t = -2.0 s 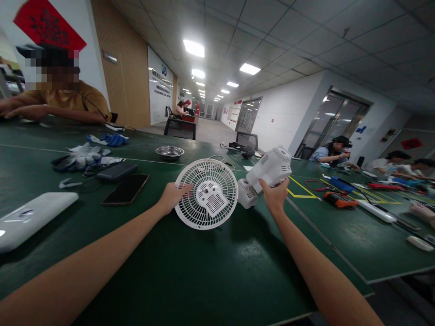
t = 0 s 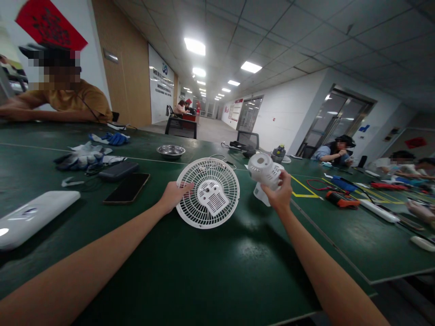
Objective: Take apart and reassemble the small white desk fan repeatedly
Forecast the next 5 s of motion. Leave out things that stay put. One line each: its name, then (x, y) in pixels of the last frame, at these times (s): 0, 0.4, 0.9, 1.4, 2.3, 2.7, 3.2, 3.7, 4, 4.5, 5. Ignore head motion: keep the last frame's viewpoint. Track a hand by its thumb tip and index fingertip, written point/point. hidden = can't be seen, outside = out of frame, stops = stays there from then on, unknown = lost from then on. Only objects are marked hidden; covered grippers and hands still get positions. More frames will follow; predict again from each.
white round fan grille with motor: (208, 193) (208, 193) (208, 193) (210, 189) (204, 209) stops
small white vented motor cover: (262, 168) (242, 186) (241, 185) (241, 185) (236, 186) stops
left hand: (195, 184)/(193, 186) (195, 184)/(194, 186) (195, 182)/(194, 185) (186, 175)/(192, 178) (193, 187)/(196, 188) stops
right hand: (262, 184)/(277, 171) (238, 198)/(247, 190) (234, 192)/(229, 197) (229, 194)/(230, 195) (234, 195)/(239, 186) (241, 194)/(249, 181) (250, 186)/(245, 187) (249, 186)/(243, 187) stops

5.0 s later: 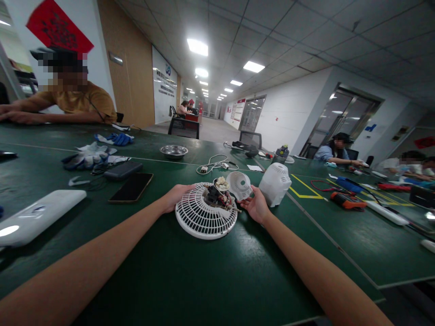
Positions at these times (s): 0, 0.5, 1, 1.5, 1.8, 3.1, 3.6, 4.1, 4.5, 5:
white round fan grille with motor: (207, 209) (207, 209) (207, 209) (207, 209) (206, 209) (207, 224) (208, 224) (207, 223) (215, 216) (215, 217)
small white vented motor cover: (239, 185) (239, 185) (239, 185) (239, 185) (239, 185) (223, 196) stops
left hand: (196, 187)/(199, 189) (197, 187)/(200, 189) (197, 187)/(200, 189) (197, 187)/(200, 189) (197, 187)/(200, 189) (213, 207)/(215, 192) unknown
right hand: (251, 188)/(244, 189) (251, 187)/(244, 189) (251, 187)/(244, 189) (251, 187)/(244, 189) (251, 188)/(244, 189) (228, 209)/(232, 181) (229, 209)/(230, 183) (227, 211)/(232, 182) (230, 211)/(232, 183) (230, 214)/(230, 181)

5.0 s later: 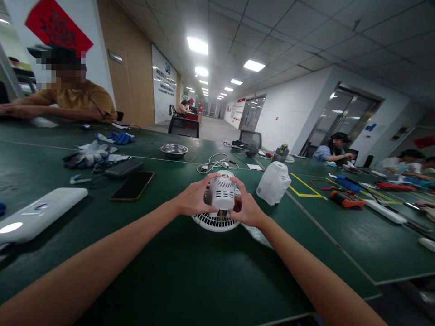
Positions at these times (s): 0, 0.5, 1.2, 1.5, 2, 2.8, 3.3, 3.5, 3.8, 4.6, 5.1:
white round fan grille with motor: (215, 215) (216, 215) (215, 210) (216, 207) (217, 193) (217, 195) (208, 188) stops
small white vented motor cover: (222, 193) (223, 193) (226, 191) (229, 188) (236, 178) (241, 188) (247, 190) (248, 191) (248, 191) hidden hidden
large white plastic fan housing: (273, 183) (273, 183) (273, 183) (273, 183) (273, 183) (273, 183) (273, 183) (276, 180) (273, 180) (257, 176) (275, 177)
left hand: (216, 210)/(221, 176) (213, 213)/(221, 175) (216, 202)/(216, 173) (202, 184)/(201, 178) (190, 172)/(199, 172) (205, 187)/(204, 187) (197, 185)/(195, 183) stops
right hand: (230, 212)/(231, 180) (229, 215)/(230, 181) (238, 208)/(237, 178) (246, 200)/(243, 176) (239, 194)/(245, 177) (243, 189)/(244, 180) (251, 193)/(252, 181) (267, 184)/(276, 172) (265, 189)/(279, 184) (249, 185)/(261, 180) (272, 184)/(285, 178)

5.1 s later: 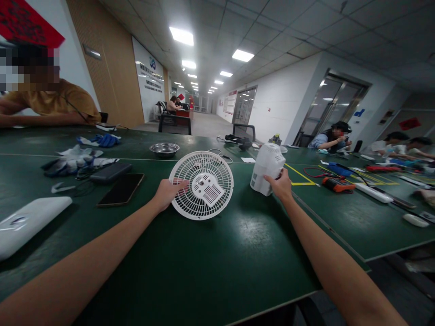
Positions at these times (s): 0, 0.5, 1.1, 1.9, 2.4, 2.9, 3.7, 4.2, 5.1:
white round fan grille with motor: (201, 185) (202, 185) (202, 185) (203, 185) (204, 186) (210, 184) (201, 206) stops
small white vented motor cover: hidden hidden (250, 161) (237, 180) (238, 178) (238, 178) (231, 180) (234, 179) (239, 176)
left hand: (189, 182)/(187, 181) (189, 182)/(187, 181) (190, 182)/(188, 181) (190, 182)/(188, 181) (191, 180)/(190, 181) (171, 168)/(186, 184) (191, 184)/(195, 188) stops
right hand: (266, 175)/(278, 168) (272, 170)/(284, 162) (253, 177)/(264, 163) (235, 184)/(239, 181) (224, 187)/(215, 191) (230, 186)/(235, 181) (228, 193)/(232, 182) (236, 189)/(244, 171) (248, 178)/(242, 177)

